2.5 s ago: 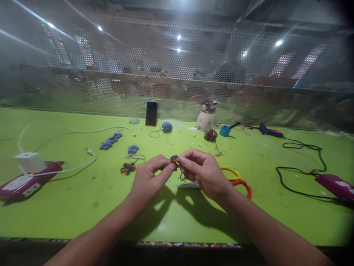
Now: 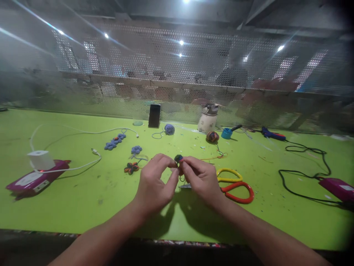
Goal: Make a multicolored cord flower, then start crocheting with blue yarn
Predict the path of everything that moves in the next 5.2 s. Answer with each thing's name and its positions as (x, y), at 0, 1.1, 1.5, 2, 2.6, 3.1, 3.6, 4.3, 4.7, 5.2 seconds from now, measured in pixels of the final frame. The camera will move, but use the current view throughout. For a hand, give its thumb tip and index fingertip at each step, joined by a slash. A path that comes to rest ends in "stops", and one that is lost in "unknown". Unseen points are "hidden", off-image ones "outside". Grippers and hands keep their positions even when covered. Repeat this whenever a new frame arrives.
small dark crocheted yarn bud: (179, 160) (182, 171) (183, 167) (187, 174) (186, 175) (183, 177) (184, 177) (182, 180) (183, 179) (181, 177)
left hand: (177, 172)/(179, 169) (181, 169)/(182, 172) (180, 167)/(182, 169) (185, 174)/(188, 176) (184, 173)/(184, 177) (182, 174)/(183, 177) (183, 175)/(182, 179) (181, 174)/(184, 180) (183, 179)/(183, 182) (183, 176)/(182, 178)
right hand: (181, 165)/(173, 164) (184, 166)/(181, 169) (188, 167)/(183, 164) (188, 167)/(188, 172) (188, 178)/(189, 177) (186, 177)/(187, 177) (188, 177)/(187, 178) (186, 178)/(186, 180) stops

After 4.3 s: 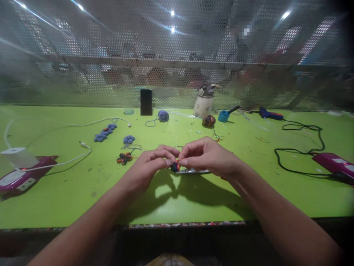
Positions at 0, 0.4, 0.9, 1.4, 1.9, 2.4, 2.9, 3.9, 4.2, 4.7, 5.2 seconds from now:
small dark crocheted yarn bud: (175, 166) (176, 166) (174, 164) (173, 164) (170, 163) (173, 169) (172, 166) hidden hidden hidden (149, 154)
red and yellow handled scissors: (204, 171) (204, 171) (204, 171) (204, 171) (204, 171) (204, 171) (204, 171) (204, 171) (204, 171) (204, 171) (213, 180)
left hand: (174, 161)/(177, 166) (176, 165)/(176, 168) (176, 163)/(175, 165) (171, 166)/(175, 166) (173, 156)/(176, 162) (177, 166)/(176, 167) (170, 157)/(174, 163) (179, 152)/(179, 158) (179, 154)/(179, 160) (170, 146)/(168, 153) (158, 147)/(158, 149)
right hand: (179, 165)/(180, 166) (179, 165)/(179, 166) (179, 167)/(178, 166) (175, 169)/(176, 169) (174, 167)/(175, 168) (177, 172)/(178, 172) (177, 167)/(177, 168) (176, 156)/(178, 155) (180, 152)/(176, 147) (192, 136)/(189, 135) (225, 173)/(209, 161)

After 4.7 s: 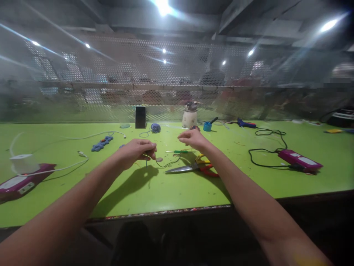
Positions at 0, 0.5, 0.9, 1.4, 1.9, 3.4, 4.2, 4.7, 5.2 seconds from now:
small dark crocheted yarn bud: hidden (142, 157) (139, 156) (138, 155) hidden hidden (145, 151) (147, 154) (148, 169)
red and yellow handled scissors: (197, 167) (196, 167) (206, 169) (182, 164) (173, 163) (181, 160) (203, 162) stops
left hand: (159, 146)/(157, 153) (149, 150)/(150, 152) (148, 148)/(149, 151) (145, 147)/(146, 149) (145, 155)/(143, 152) (145, 147)/(146, 150) (145, 145)/(147, 141) (145, 142)/(151, 146) (121, 143)/(119, 145)
right hand: (178, 140)/(176, 140) (207, 170)/(194, 162) (207, 178)/(203, 171) (175, 159)/(181, 176) (167, 151)/(172, 171) (170, 167)/(183, 171) (149, 152)/(151, 152) (151, 155)/(151, 158) (152, 170)/(155, 170)

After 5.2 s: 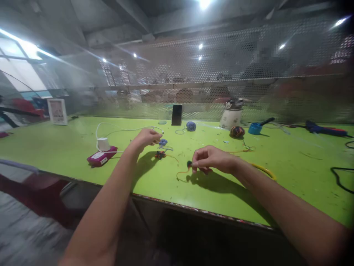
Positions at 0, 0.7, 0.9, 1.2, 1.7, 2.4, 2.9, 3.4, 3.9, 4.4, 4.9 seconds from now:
small dark crocheted yarn bud: (189, 164) (196, 166) stops
multicolored crocheted flower: (160, 154) (163, 157) (163, 157) (175, 147) (194, 145) stops
left hand: (163, 136)/(161, 138) (165, 158)/(162, 156) (165, 157)/(161, 156) (176, 147)/(171, 145) (194, 142)/(191, 143) (195, 145)/(195, 144) (195, 147)/(196, 145) (193, 147)/(194, 147) stops
right hand: (193, 165)/(196, 167) (197, 157)/(200, 161) (195, 157)/(197, 161) (195, 146)/(193, 146) (198, 148)/(194, 140) (198, 142)/(196, 139) (194, 147)/(197, 149) (196, 146)/(197, 148) (196, 150)/(197, 149) stops

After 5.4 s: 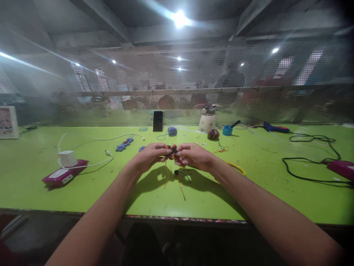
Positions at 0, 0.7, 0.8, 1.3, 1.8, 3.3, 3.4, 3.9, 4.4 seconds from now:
left hand: (173, 152)/(173, 154) (172, 156)/(172, 156) (172, 156)/(172, 156) (173, 155)/(172, 155) (170, 151)/(170, 154) (172, 144)/(175, 153) (172, 145)/(174, 154) (171, 153)/(171, 154) (170, 152)/(168, 152)

